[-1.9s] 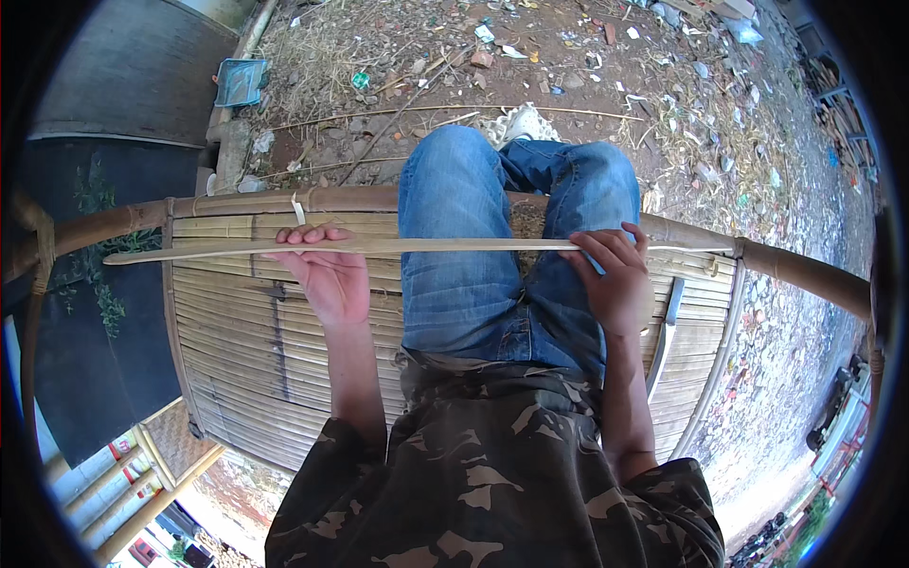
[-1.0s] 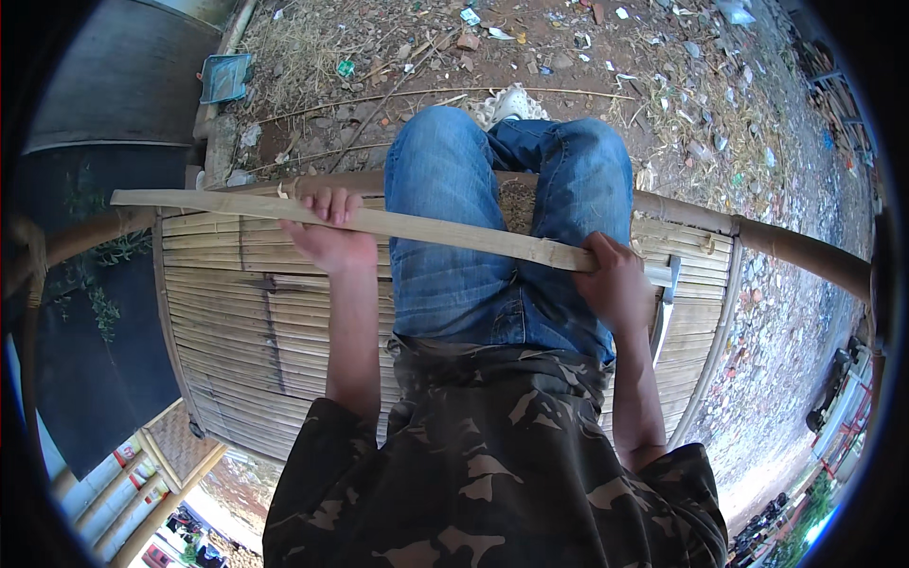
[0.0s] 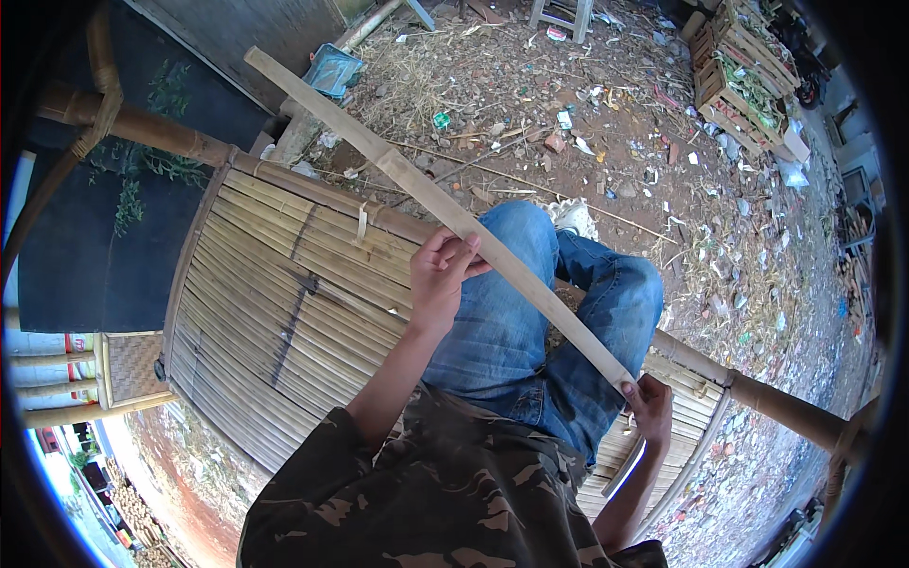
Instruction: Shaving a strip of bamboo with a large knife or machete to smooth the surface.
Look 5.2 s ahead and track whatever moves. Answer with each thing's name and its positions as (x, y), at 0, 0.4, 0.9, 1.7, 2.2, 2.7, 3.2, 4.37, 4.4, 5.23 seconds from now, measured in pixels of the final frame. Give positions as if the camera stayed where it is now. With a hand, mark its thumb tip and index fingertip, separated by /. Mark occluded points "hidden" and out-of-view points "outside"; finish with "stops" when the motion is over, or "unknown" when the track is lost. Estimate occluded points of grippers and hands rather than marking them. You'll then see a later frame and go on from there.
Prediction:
long bamboo strip: (469, 231) (477, 236) (513, 274) (526, 288) (526, 291) (511, 297) (514, 302) (568, 319) (569, 320) (574, 323)
machete with metal handle: (625, 466) (625, 466) (625, 466) (625, 466) (625, 466) (640, 444) (652, 426) (672, 375) (660, 374) (693, 399)
left hand: (474, 238)/(475, 232) (469, 238)/(470, 227) (491, 265)/(484, 246) (472, 255)/(439, 205) (422, 238)/(421, 209) (442, 258)/(448, 247) (455, 274)/(447, 272) (563, 325)/(560, 310) (564, 326)/(561, 310) (575, 337)/(567, 321)
right hand: (621, 382)/(633, 399) (650, 381)/(654, 388) (631, 367)/(641, 376) (596, 373)/(625, 362) (600, 374)/(630, 364) (653, 375)/(669, 363) (629, 438)/(651, 434) (658, 363)/(654, 373) (652, 363)/(651, 372) (696, 388)/(679, 393)

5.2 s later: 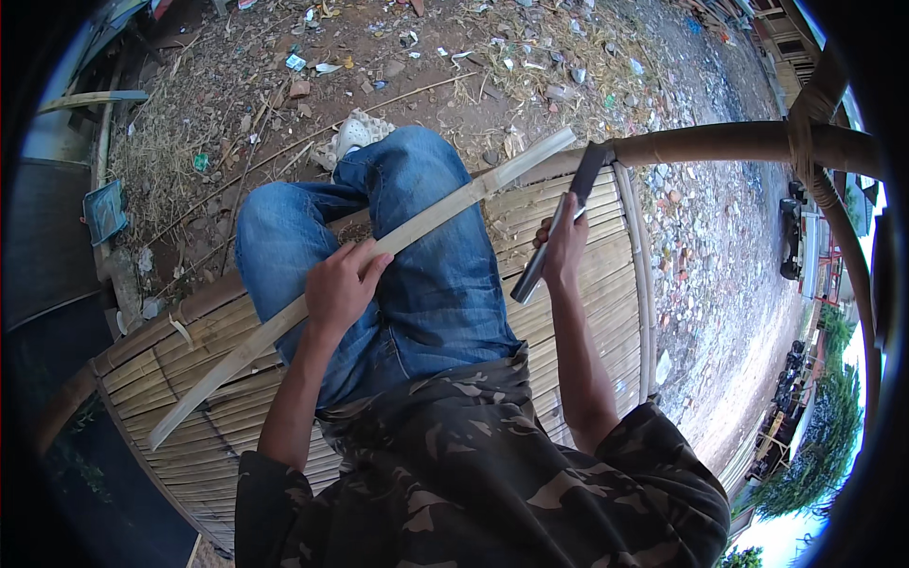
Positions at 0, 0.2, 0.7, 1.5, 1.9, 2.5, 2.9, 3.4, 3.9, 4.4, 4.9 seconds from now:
machete with metal handle: (567, 216) (531, 224) (512, 222) (557, 214) (563, 215) (550, 218) (490, 253) (570, 214) (507, 237) (497, 244) (557, 216)
right hand: (571, 195)/(558, 211) (539, 203)/(531, 222) (540, 202)/(527, 220) (548, 203)/(536, 216) (528, 201)/(523, 218) (522, 209)/(520, 224) (496, 227)/(503, 232) (538, 199)/(532, 218) (506, 222)/(509, 230) (509, 226)/(512, 240) (520, 213)/(519, 233)

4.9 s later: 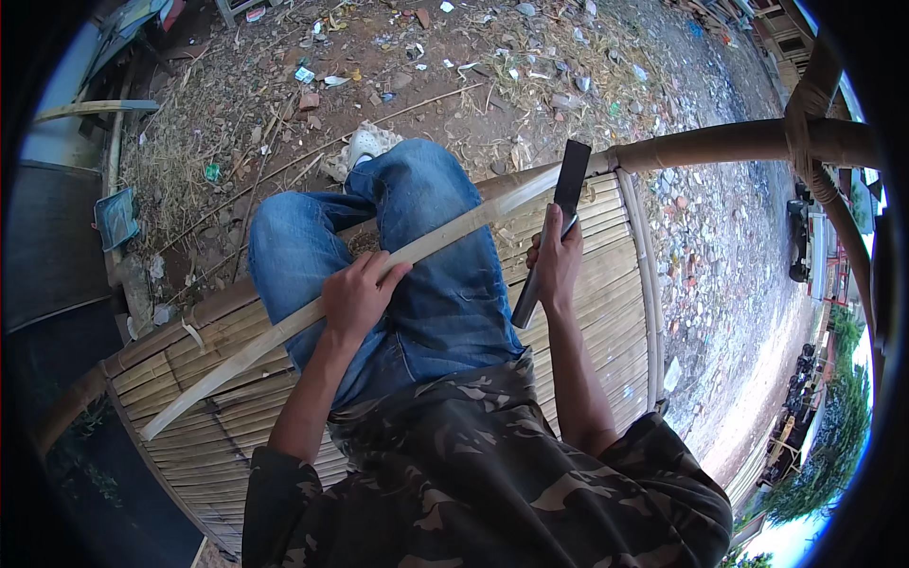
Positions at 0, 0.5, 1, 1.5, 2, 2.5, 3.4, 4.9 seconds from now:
long bamboo strip: (378, 268) (380, 266) (382, 266) (390, 271) (393, 282) (347, 289) (349, 260) (328, 282)
machete with metal handle: (560, 223) (554, 236) (507, 250) (521, 218) (483, 257) (489, 222) (489, 198) (476, 213)
left hand: (410, 266)/(387, 266) (412, 269)/(391, 252) (421, 263)/(402, 250) (424, 265)/(404, 262) (427, 270)/(406, 272) (431, 261)/(408, 257) (400, 460)/(369, 457) (317, 377)/(300, 363)
right hand: (524, 221)/(524, 241) (537, 222)/(539, 238) (502, 239)/(515, 239) (510, 228)/(520, 218) (500, 260)/(501, 244) (491, 241)/(493, 233) (474, 215)/(471, 196) (461, 226)/(467, 202)

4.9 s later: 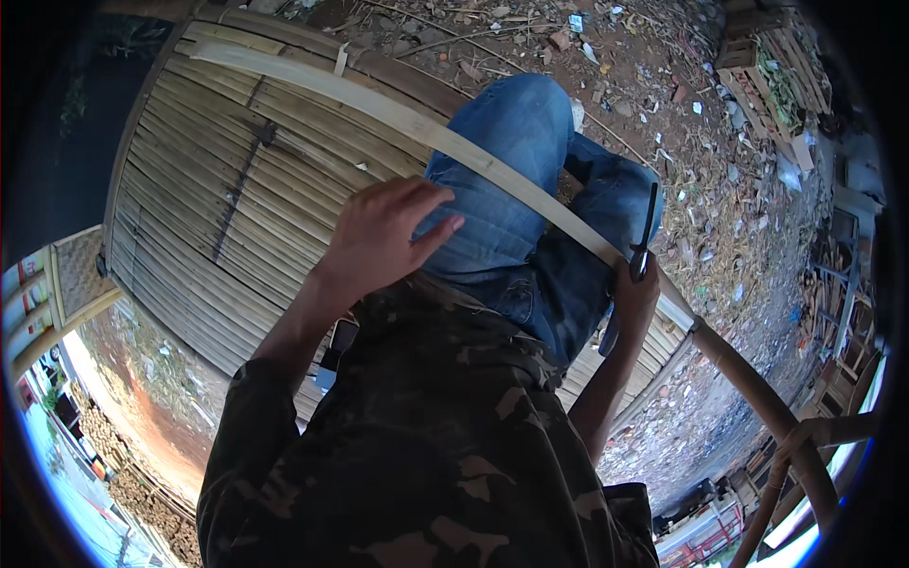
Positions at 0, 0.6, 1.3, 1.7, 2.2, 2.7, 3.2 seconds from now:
long bamboo strip: (490, 168) (537, 186) (590, 229) (593, 232) (591, 233) (591, 232) (580, 228)
machete with metal handle: (638, 263) (613, 282) (619, 291) (611, 288) (631, 300) (619, 299) (655, 301)
left hand: (461, 231)/(449, 201) (502, 191)/(488, 156) (572, 234)/(577, 215) (579, 241)/(581, 222) (579, 242)/(582, 223) (566, 236)/(565, 212) (560, 233)/(562, 209)
right hand: (625, 258)/(638, 249) (627, 276)/(628, 279) (636, 282)/(630, 294) (622, 282)/(624, 292) (631, 286)/(630, 299) (620, 304)/(627, 292) (642, 291)/(651, 291)

